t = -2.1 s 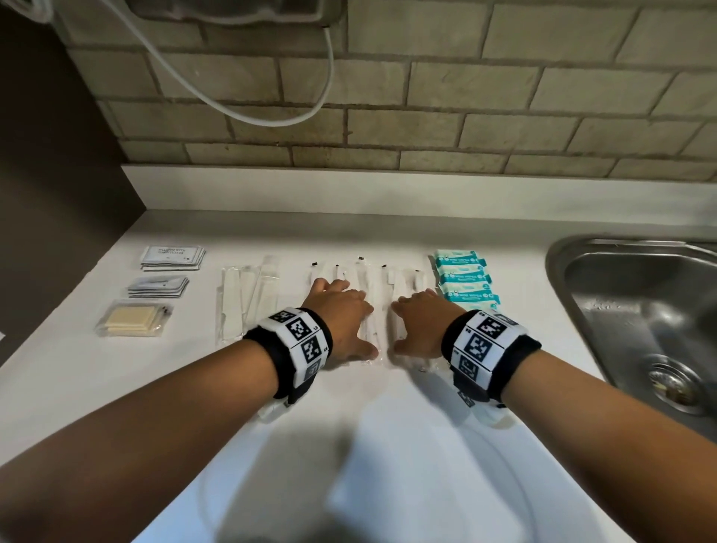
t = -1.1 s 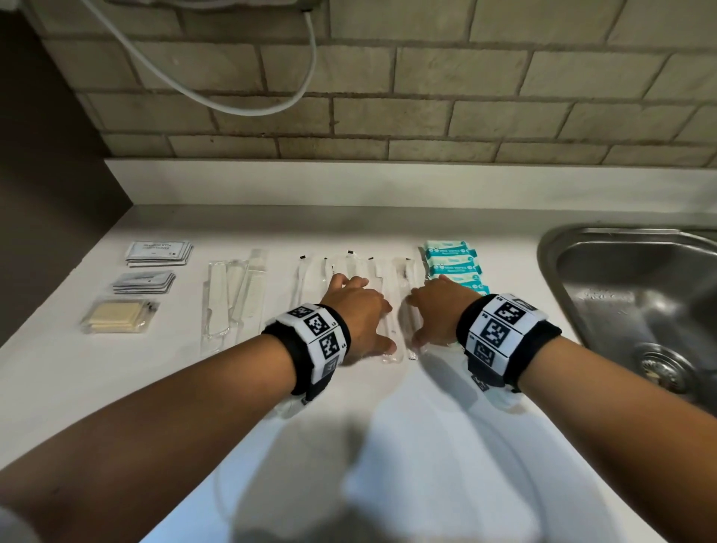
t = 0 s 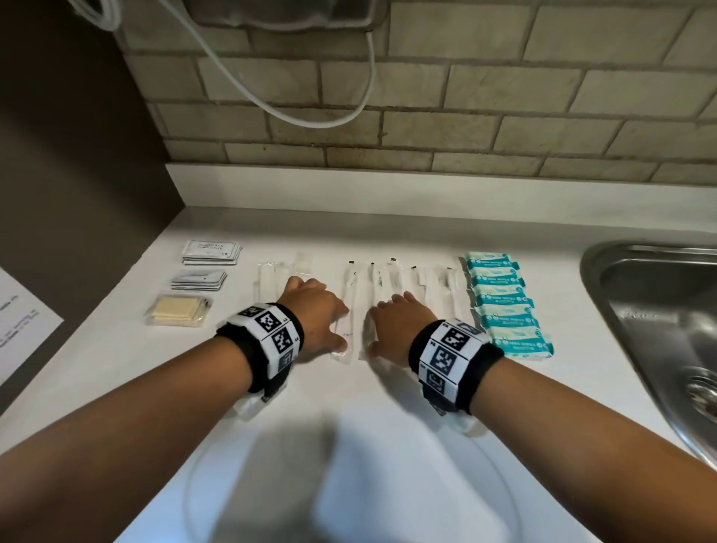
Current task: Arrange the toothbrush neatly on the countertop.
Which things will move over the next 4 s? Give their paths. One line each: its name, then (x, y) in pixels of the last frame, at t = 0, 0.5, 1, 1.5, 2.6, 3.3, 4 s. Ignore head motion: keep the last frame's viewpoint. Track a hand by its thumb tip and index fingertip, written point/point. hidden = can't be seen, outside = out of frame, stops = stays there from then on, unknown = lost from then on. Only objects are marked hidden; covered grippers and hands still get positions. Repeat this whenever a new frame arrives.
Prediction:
wrapped cream comb: (302, 286) (302, 286) (302, 286) (299, 290) (321, 287) (313, 304) hidden
wrapped cream comb: (292, 295) (292, 295) (292, 295) (277, 287) (291, 301) (268, 286) (268, 286)
wrapped cream comb: (283, 291) (283, 291) (283, 291) (274, 291) (281, 291) (264, 314) (264, 309)
wrapped cream comb: (266, 291) (266, 291) (268, 307) (265, 291) (275, 302) (246, 291) (242, 298)
left hand: (351, 344)/(341, 321) (360, 342)/(341, 324) (256, 291)/(251, 295) (268, 322)/(251, 320) (279, 311)/(265, 307) (239, 295)/(235, 293) (270, 341)/(268, 325)
right hand: (365, 345)/(376, 320) (374, 342)/(378, 318) (302, 313)/(308, 306) (268, 325)/(272, 323) (328, 309)/(331, 311) (329, 316)/(332, 311) (275, 302)/(283, 310)

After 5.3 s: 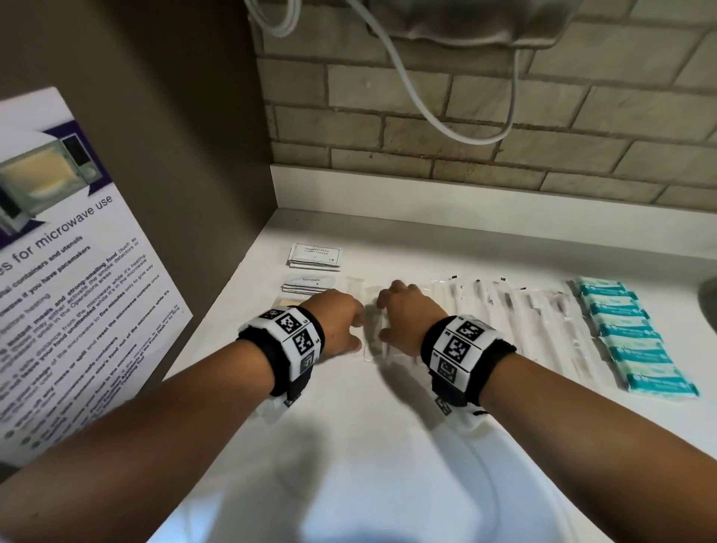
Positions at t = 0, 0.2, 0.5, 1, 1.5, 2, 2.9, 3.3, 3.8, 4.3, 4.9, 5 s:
wrapped cream comb: (427, 308) (427, 308) (427, 308) (427, 308) (427, 308) (427, 308) (420, 304) (421, 303) (423, 304) (419, 310) (414, 316) (415, 317)
wrapped cream comb: (374, 321) (374, 319) (375, 317) (374, 312) (372, 311) (371, 311) (370, 312) (370, 311) (370, 310) (372, 303) stops
left hand: (359, 341)/(361, 319) (362, 337)/(363, 311) (360, 344)/(350, 330) (354, 343)/(336, 330) (351, 343)/(333, 330) (352, 338)/(332, 328) (375, 347)/(360, 329) (375, 349)/(361, 329) (378, 343)/(364, 327) (402, 348)/(391, 329) (405, 346)/(396, 323) (411, 340)/(406, 316)
right hand: (387, 327)/(383, 304) (373, 338)/(376, 308) (376, 344)/(381, 318) (372, 330)/(374, 314) (373, 328)/(376, 317) (371, 331)/(376, 310) (390, 335)/(394, 324) (389, 333)/(394, 320) (395, 333)/(395, 308) (413, 344)/(415, 320) (419, 335)/(416, 308) (433, 327)/(429, 301)

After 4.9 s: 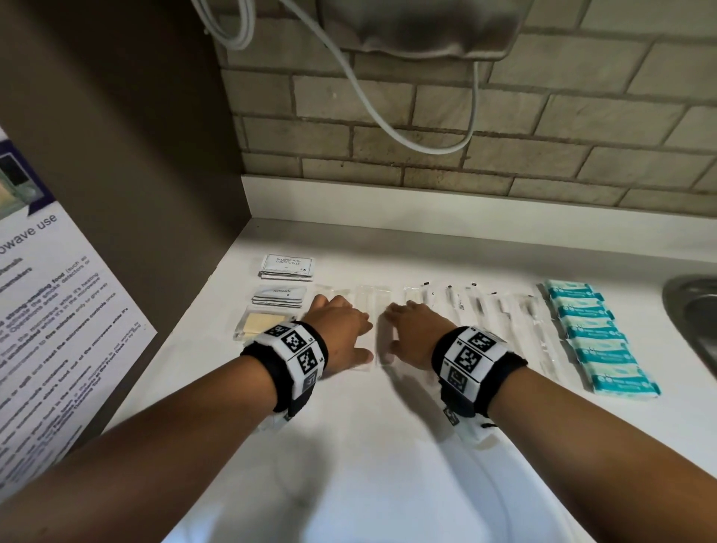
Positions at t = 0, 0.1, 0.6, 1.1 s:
wrapped cream comb: (384, 325) (385, 325) (406, 322) (404, 324)
wrapped cream comb: (364, 317) (365, 318) (384, 317) (385, 319)
wrapped cream comb: (344, 311) (345, 312) (363, 309) (364, 312)
left hand: (374, 355)/(368, 332) (381, 350)/(377, 324) (392, 358)/(387, 334) (393, 363)/(387, 334)
right hand: (389, 344)/(388, 316) (402, 335)/(400, 309) (405, 351)/(408, 331) (405, 349)/(405, 332)

